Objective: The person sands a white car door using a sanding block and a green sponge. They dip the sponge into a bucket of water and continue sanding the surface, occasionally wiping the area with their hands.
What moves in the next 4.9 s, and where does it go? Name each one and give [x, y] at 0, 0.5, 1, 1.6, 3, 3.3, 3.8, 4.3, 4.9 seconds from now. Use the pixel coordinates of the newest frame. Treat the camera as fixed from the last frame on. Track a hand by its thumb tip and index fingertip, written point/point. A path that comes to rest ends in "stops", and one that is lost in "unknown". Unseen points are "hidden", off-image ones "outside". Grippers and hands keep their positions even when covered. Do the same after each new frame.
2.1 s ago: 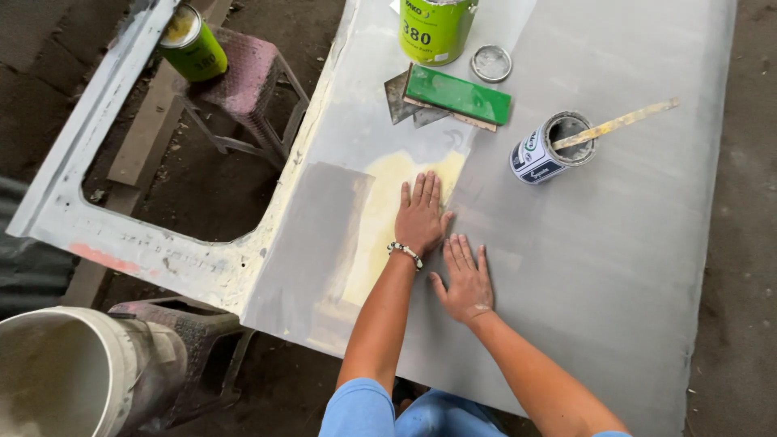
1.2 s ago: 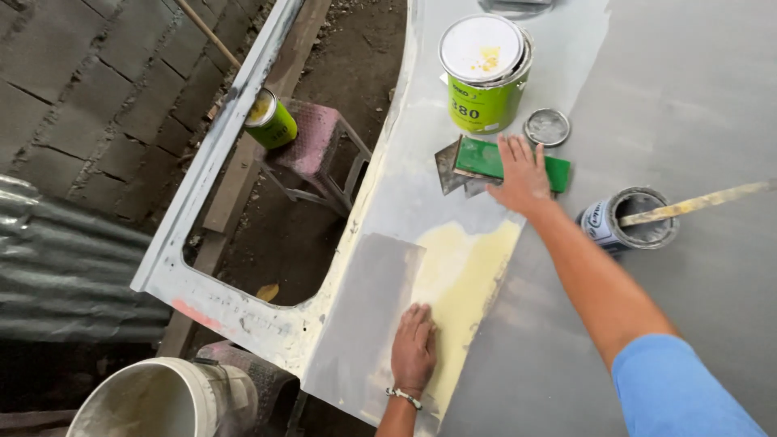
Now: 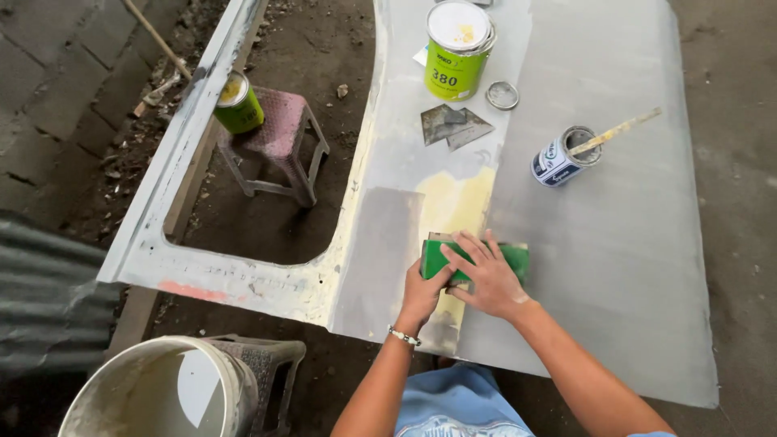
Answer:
green sanding block with sandpaper: [475, 261] [451, 272] [442, 275] [450, 280] [485, 195] [475, 233] [483, 212] [484, 221] [463, 328]
left hand: [451, 265]/[449, 258] [427, 269]/[432, 266] [404, 273]/[418, 275] [408, 269]/[416, 267] [411, 255]/[409, 240] [413, 256]/[410, 241] [412, 256]/[409, 241] [409, 254]/[406, 237] [406, 254]/[401, 238]
right hand: [450, 291]/[444, 247] [440, 274]/[440, 242] [423, 280]/[430, 249] [427, 279]/[432, 246] [456, 186]/[468, 163] [444, 231]/[449, 202] [455, 201]/[464, 176] [455, 218]/[465, 193] [433, 328]/[436, 296]

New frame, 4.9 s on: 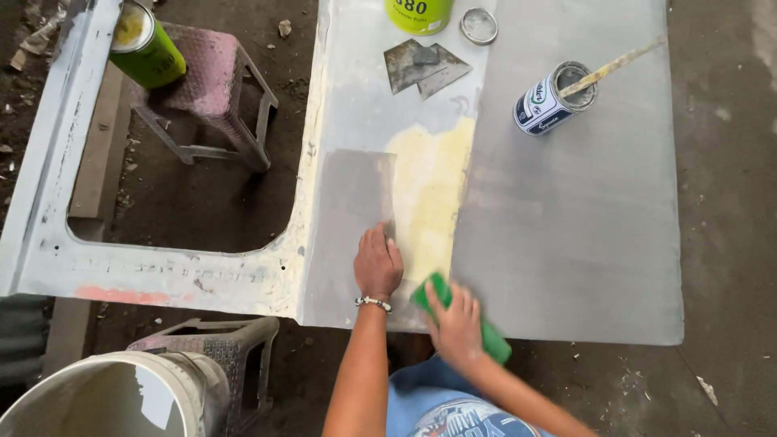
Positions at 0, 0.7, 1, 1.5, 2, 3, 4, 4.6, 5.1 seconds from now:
green sanding block with sandpaper: [461, 319] [484, 213] [461, 277] [458, 225] [450, 202] [442, 200] [467, 229] [497, 165] [503, 132]
left hand: [391, 241]/[384, 222] [391, 244]/[386, 225] [392, 244]/[385, 223] [388, 247]/[370, 223] [383, 245]/[366, 222] [405, 244]/[380, 213] [414, 245]/[397, 211] [421, 243]/[399, 213] [421, 240]/[399, 212]
right hand: [425, 317]/[427, 284] [449, 203]/[460, 174] [424, 274]/[424, 243] [422, 220]/[424, 186] [415, 199]/[418, 168] [404, 196]/[403, 162] [430, 219]/[431, 186] [462, 155]/[468, 124] [468, 118]/[476, 88]

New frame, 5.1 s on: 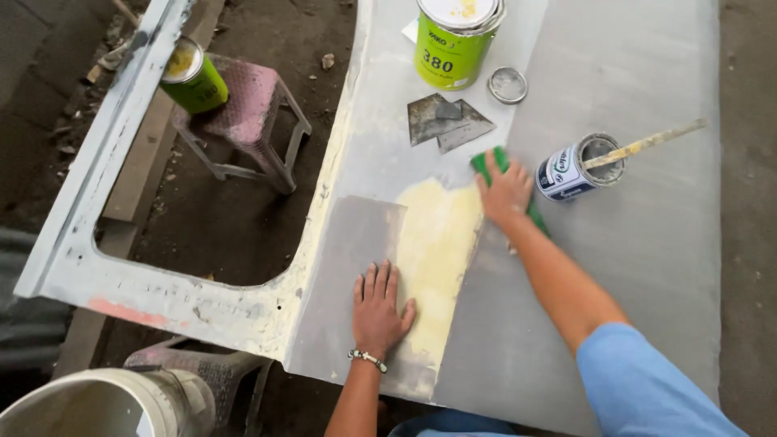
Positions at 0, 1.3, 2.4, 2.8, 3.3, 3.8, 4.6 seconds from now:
green sanding block with sandpaper: [510, 197] [475, 330] [462, 328] [461, 323] [449, 377] [460, 356] [462, 333]
left hand: [409, 298]/[392, 266] [412, 403]/[394, 370] [408, 410]/[377, 366] [411, 408]/[379, 365] [408, 403]/[376, 364] [410, 410]/[378, 369] [412, 409]/[379, 367]
right hand: [476, 179]/[487, 152] [439, 320]/[436, 289] [426, 302]/[432, 276] [426, 300]/[432, 272] [416, 359]/[411, 324] [421, 352]/[415, 320] [422, 331]/[417, 301]

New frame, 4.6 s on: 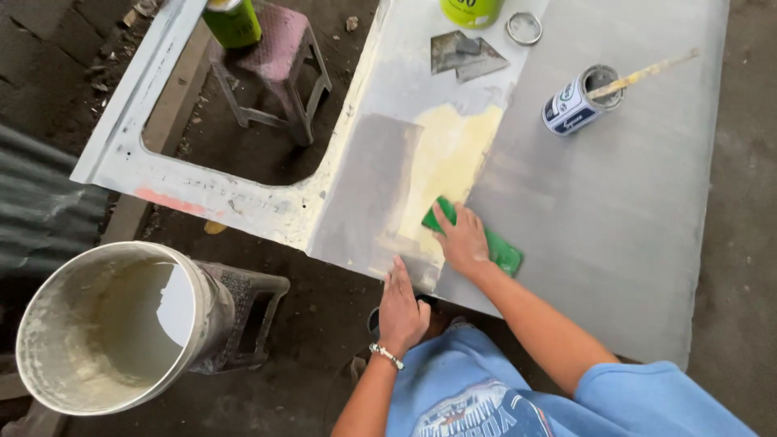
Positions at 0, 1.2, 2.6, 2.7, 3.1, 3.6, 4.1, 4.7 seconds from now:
green sanding block with sandpaper: [474, 237] [473, 128] [482, 77] [477, 72] [487, 72] stops
left hand: [424, 301]/[397, 260] [420, 257]/[403, 214] [415, 230]/[405, 189] [415, 228]/[405, 188] [420, 228]/[406, 187] [396, 204]/[369, 182] [424, 229]/[385, 200] [405, 218]/[366, 195]
right hand: [435, 243]/[433, 212] [436, 126]/[442, 95] [445, 104]/[445, 61] [433, 114]/[447, 77] [450, 152]/[481, 123] [410, 305]/[392, 274] [405, 220]/[414, 170] [422, 302]/[405, 264]

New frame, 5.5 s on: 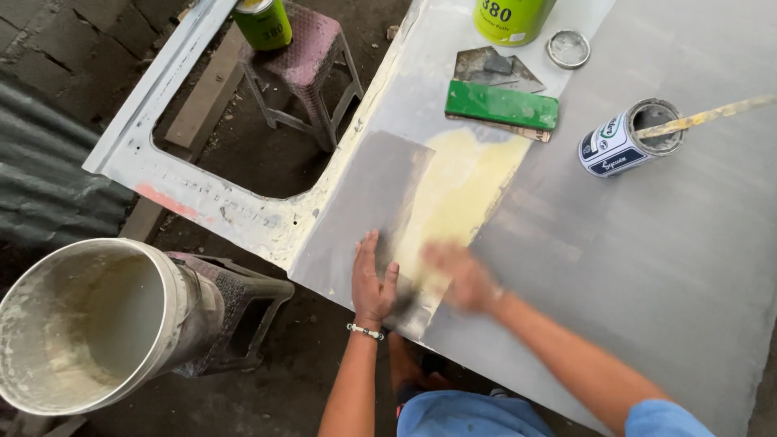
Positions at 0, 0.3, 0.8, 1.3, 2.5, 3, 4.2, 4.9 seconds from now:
left hand: [396, 260]/[375, 230] [403, 264]/[383, 233] [402, 262]/[390, 234] [402, 261]/[390, 235] [404, 261]/[394, 236] [443, 282]/[432, 246] [465, 259]/[452, 224] [470, 267]/[461, 229]
right hand: [432, 288]/[423, 255] [421, 242]/[440, 194] [432, 254]/[435, 212] [419, 301]/[418, 258] [411, 312]/[417, 266] [465, 238]/[467, 209] [474, 243]/[474, 217] [475, 244]/[474, 218]

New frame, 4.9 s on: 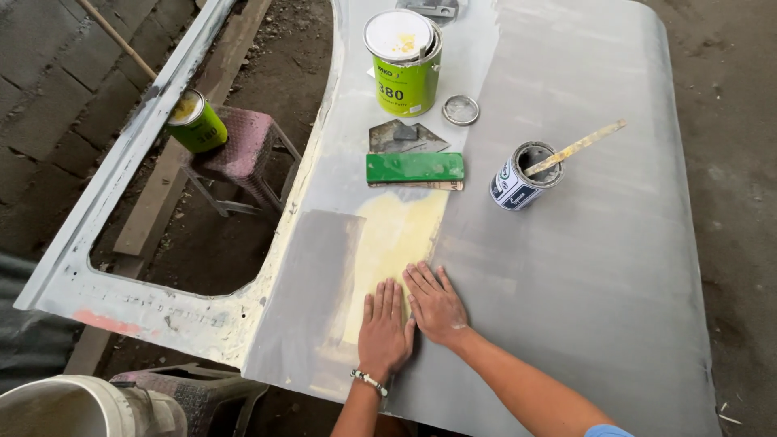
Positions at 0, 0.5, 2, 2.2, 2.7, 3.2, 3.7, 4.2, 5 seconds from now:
green sanding block with sandpaper: [415, 169] [415, 169] [415, 169] [415, 169] [415, 169] [415, 169] [412, 167] [431, 267] [420, 333]
left hand: [412, 320]/[396, 285] [417, 352]/[396, 314] [409, 324]/[395, 288] [406, 340]/[391, 303] [405, 329]/[387, 294] [401, 337]/[386, 300] [401, 281]/[378, 251] [390, 300]/[373, 264] [358, 330]/[344, 302]
right hand: [411, 297]/[407, 272] [410, 298]/[406, 272] [408, 292]/[404, 267] [408, 293]/[404, 268] [407, 292]/[403, 266] [405, 274]/[403, 251] [383, 188]/[387, 147] [394, 271]/[400, 231] [377, 329]/[370, 296]

